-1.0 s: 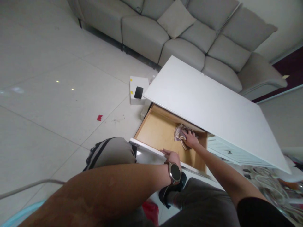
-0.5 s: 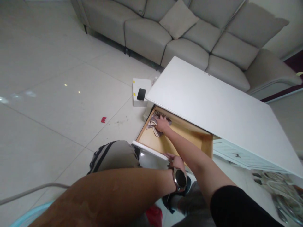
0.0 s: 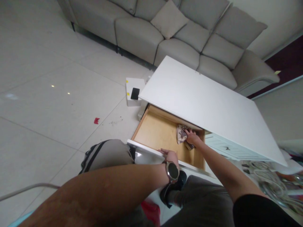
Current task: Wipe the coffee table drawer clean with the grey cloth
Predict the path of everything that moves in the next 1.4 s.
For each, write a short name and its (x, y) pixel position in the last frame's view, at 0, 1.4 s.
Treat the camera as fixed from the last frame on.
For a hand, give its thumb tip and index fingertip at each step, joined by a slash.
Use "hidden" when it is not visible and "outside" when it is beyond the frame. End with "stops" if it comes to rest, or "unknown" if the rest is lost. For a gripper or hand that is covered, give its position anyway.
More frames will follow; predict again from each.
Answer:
grey patterned cloth: (184, 136) (151, 122)
right hand: (185, 138)/(184, 130) (153, 126)/(152, 117)

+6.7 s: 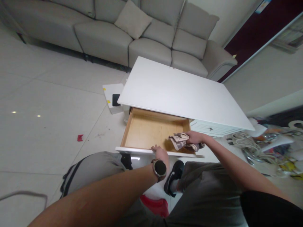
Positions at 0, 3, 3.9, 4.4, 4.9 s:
grey patterned cloth: (183, 141) (141, 130) (198, 135) (172, 132) (139, 129)
white-fronted wooden drawer: (158, 135) (162, 127) stops
right hand: (188, 143)/(183, 141) (141, 131)/(138, 126) (199, 138)/(199, 135) unknown

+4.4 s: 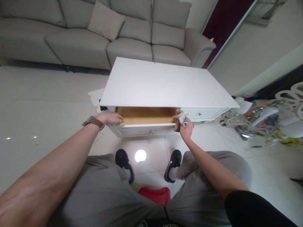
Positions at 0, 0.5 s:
grey patterned cloth: (159, 124) (126, 127)
left hand: (125, 122)/(124, 121) (118, 113)/(118, 116)

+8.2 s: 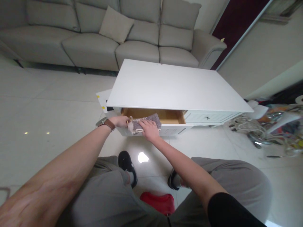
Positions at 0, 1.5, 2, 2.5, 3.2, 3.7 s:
grey patterned cloth: (144, 123) (180, 95) stops
white-fronted wooden drawer: (155, 121) (154, 122) (154, 120) (153, 118) (152, 115) (153, 114)
left hand: (128, 128)/(130, 126) (132, 126)/(128, 128) (131, 128)/(124, 130) unknown
right hand: (143, 131)/(137, 122) (184, 105)/(185, 106) (177, 120)/(177, 120) (171, 121)/(165, 107) (170, 113)/(164, 105) (169, 112)/(164, 103)

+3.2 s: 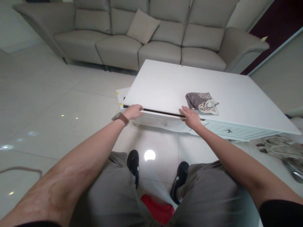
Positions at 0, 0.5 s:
left hand: (142, 113)/(143, 110) (137, 111)/(141, 99)

